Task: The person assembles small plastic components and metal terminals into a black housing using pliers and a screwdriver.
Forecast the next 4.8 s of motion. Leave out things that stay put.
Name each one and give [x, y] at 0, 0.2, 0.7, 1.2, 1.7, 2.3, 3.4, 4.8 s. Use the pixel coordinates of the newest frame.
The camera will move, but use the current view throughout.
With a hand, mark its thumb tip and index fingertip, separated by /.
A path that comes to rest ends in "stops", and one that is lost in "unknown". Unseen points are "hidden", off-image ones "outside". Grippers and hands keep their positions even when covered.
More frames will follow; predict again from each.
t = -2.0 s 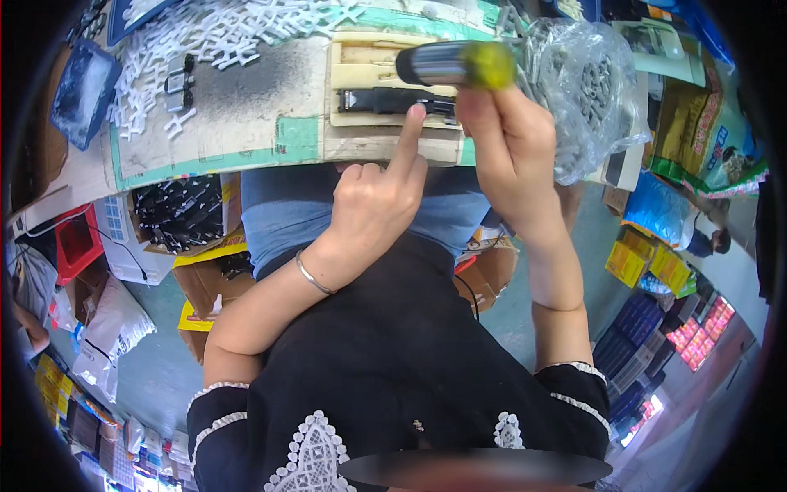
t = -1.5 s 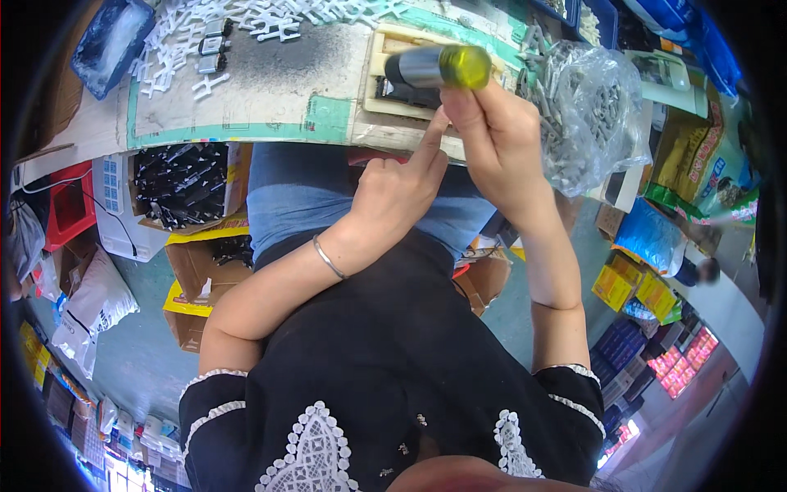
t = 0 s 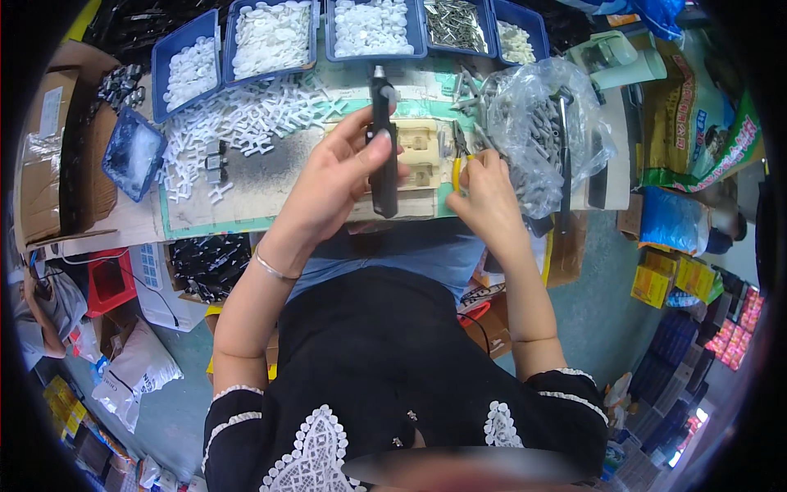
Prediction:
yellow-handled pliers: [461, 155] [461, 172] [448, 233] [443, 264] [459, 217] [348, 238] [450, 133] [458, 149]
assembled black plastic housing: [382, 145] [370, 154] [374, 175] [398, 212] [348, 196] [289, 227] hidden hidden
left hand: [382, 137]/[393, 120] [353, 117]/[387, 118] [381, 189]/[385, 161] [401, 229]/[404, 203] [315, 133]/[351, 143] [240, 194]/[257, 179] [251, 291]/[248, 292] [243, 154]/[236, 136]
right hand: [455, 189]/[467, 179] [456, 194]/[469, 191] [423, 252]/[447, 251] [422, 275]/[435, 265] [427, 238]/[439, 235] [334, 279]/[344, 253] [450, 150]/[447, 131] outside

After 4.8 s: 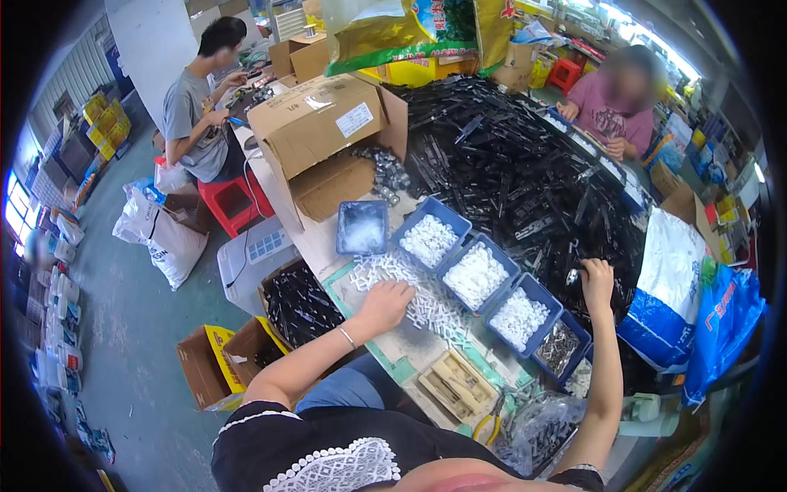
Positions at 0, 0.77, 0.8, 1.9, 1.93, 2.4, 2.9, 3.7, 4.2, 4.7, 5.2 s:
black plastic housing half: [578, 274] [440, 378] [439, 379] [448, 390] stops
small silver motor: hidden [403, 279] [402, 282] [436, 370] stops
small white plastic gear: hidden hidden hidden hidden hidden hidden hidden [472, 370] [451, 388] [440, 382] [440, 383]
thin metal pin: hidden hidden hidden hidden hidden hidden hidden [474, 375] [453, 393] [440, 387] hidden
left hand: [401, 303]/[409, 293] [420, 285]/[417, 276] [420, 286]/[418, 279] [447, 369]/[445, 362] [451, 368]/[450, 361] [515, 315]/[512, 312] [517, 319]/[518, 317] [464, 360]/[472, 369] [440, 390]/[448, 384] [418, 386]/[432, 380] [417, 387]/[434, 385]
right hand: [582, 275]/[582, 267] [434, 399]/[442, 387] [433, 402]/[443, 387] [496, 382]/[504, 374] [515, 374]/[523, 368] [555, 340]/[556, 347] [554, 342]/[558, 341] [474, 381]/[485, 389] [453, 396]/[460, 391] [444, 391]/[447, 389] [441, 392]/[446, 389]

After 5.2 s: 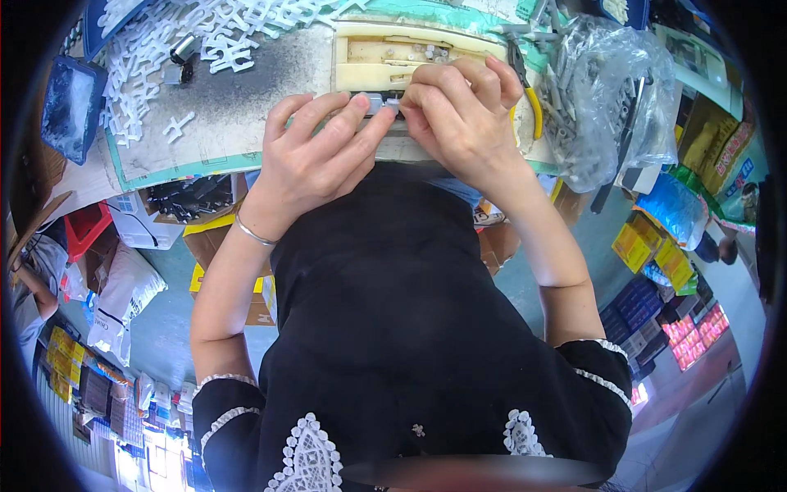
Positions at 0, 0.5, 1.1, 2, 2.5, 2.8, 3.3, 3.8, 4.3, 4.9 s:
small white plastic gear: hidden hidden [432, 29] [370, 65] [400, 68] [403, 73] [403, 134] [409, 106] stops
left hand: [363, 138]/[386, 115] [401, 132]/[387, 132] [424, 62]/[419, 19] [355, 64]/[363, 52] [365, 74]/[378, 63] [376, 85]/[384, 67] [393, 146]/[374, 92] [390, 149]/[390, 114] [404, 163]/[410, 120] [354, 104]/[346, 72]
right hand: [408, 110]/[411, 103] [486, 7]/outside [459, 31]/[448, 14] [452, 6]/outside [435, 84]/[436, 67] [433, 96]/[437, 82] [425, 154]/[423, 131] [426, 119]/[426, 109] [424, 129]/[421, 109] outside

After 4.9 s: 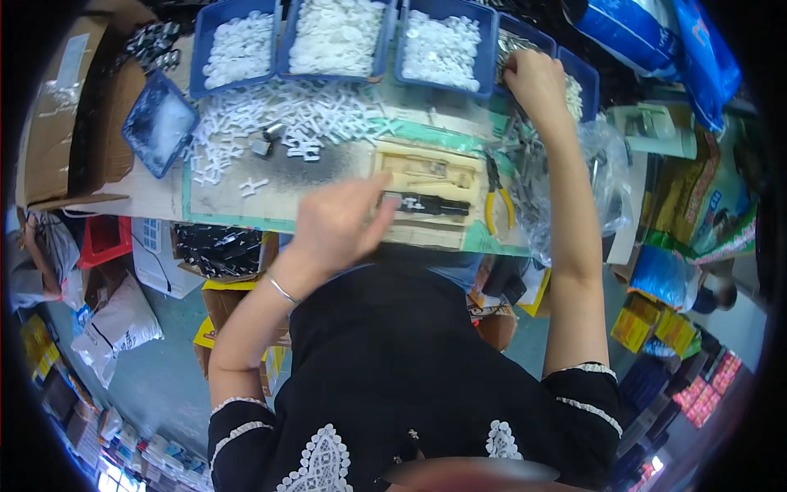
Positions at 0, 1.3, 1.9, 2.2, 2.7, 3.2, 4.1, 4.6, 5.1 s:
small white plastic gear: hidden hidden hidden hidden [360, 97] [412, 164] [423, 203] stops
thin metal pin: hidden hidden [434, 131] [429, 139] [394, 114] [420, 163] hidden hidden hidden
left hand: [384, 197]/[382, 174] [269, 39]/[269, 35] [265, 39]/[254, 38] [261, 39]/[255, 38] [330, 88]/[354, 77] [389, 156]/[412, 146] [397, 229]/[411, 208] [405, 236]/[421, 214] [398, 242]/[418, 212]
right hand: [511, 70]/[511, 68] [472, 120]/[469, 114] [447, 133]/[445, 130] [440, 140]/[438, 137] [404, 132]/[431, 135] [422, 176]/[442, 189] [435, 210]/[440, 206] [440, 213]/[443, 202] [443, 202]/[444, 191]

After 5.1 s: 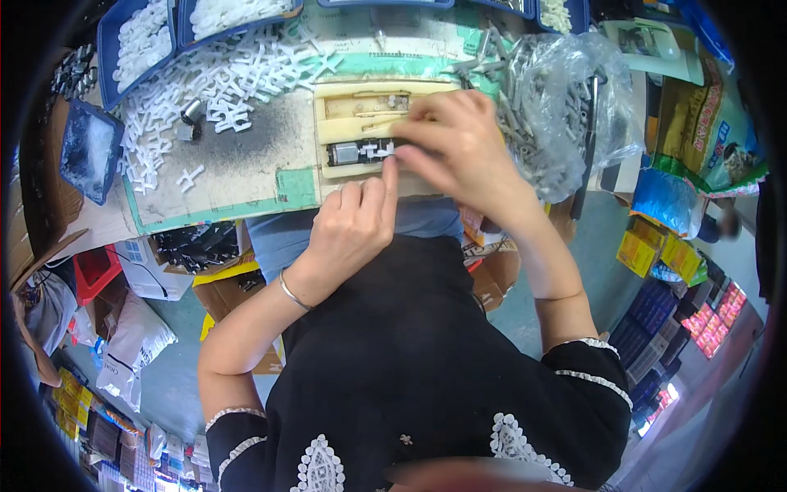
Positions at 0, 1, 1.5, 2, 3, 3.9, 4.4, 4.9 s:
white forked plastic piece: [191, 177] [200, 172] [179, 145] [173, 149] [156, 160] [311, 157] [318, 156] [330, 159]
gray plastic shaft: hidden [453, 90] [359, 106] [346, 88] [287, 80] [363, 146] [356, 147] [354, 151]
left hand: [371, 200]/[387, 161] [195, 182]/[191, 165] [182, 168]/[173, 150] [78, 169]/[77, 163] [143, 168]/[139, 161] [285, 157]/[273, 147] [295, 155]/[288, 148] [315, 159]/[309, 147]
right hand: [414, 144]/[413, 130] [431, 103]/[429, 81] [373, 132]/[359, 109] [364, 113]/[350, 87] [312, 135]/[293, 88] [388, 194]/[382, 138] [379, 189]/[371, 143] [374, 192]/[363, 151]

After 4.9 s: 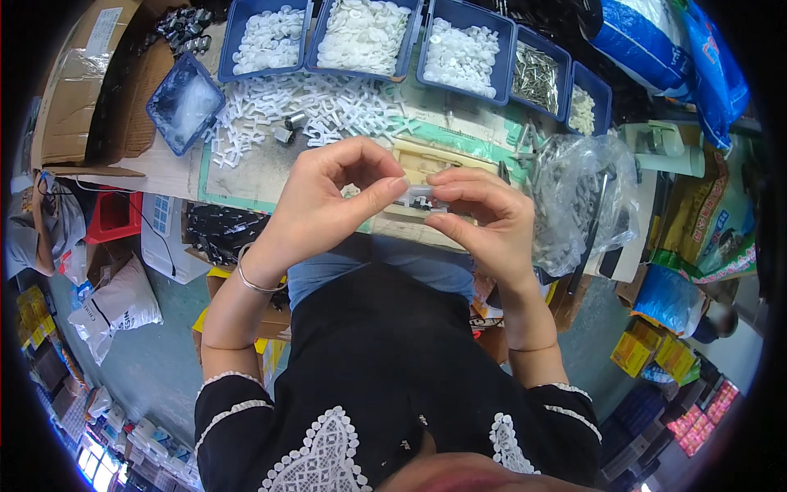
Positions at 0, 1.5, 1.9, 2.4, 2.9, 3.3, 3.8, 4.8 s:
white forked plastic piece: [412, 189] [416, 185] [406, 185] [417, 196] [443, 204] [440, 205] stops
gray plastic shaft: [425, 191] [436, 184] [432, 188] [440, 203] [461, 210] stops
left hand: [401, 187]/[397, 179] [403, 201]/[405, 173] [403, 195]/[404, 180] [412, 206]/[414, 189] [417, 222]/[428, 207] [418, 223]/[434, 205] [416, 209]/[428, 186] outside
right hand: [430, 222]/[432, 192] [444, 212]/[449, 185] [442, 216]/[445, 191] [450, 231]/[453, 207] [466, 232]/[470, 216] [466, 232]/[467, 214] [486, 219]/[501, 191] [494, 173]/[499, 152]

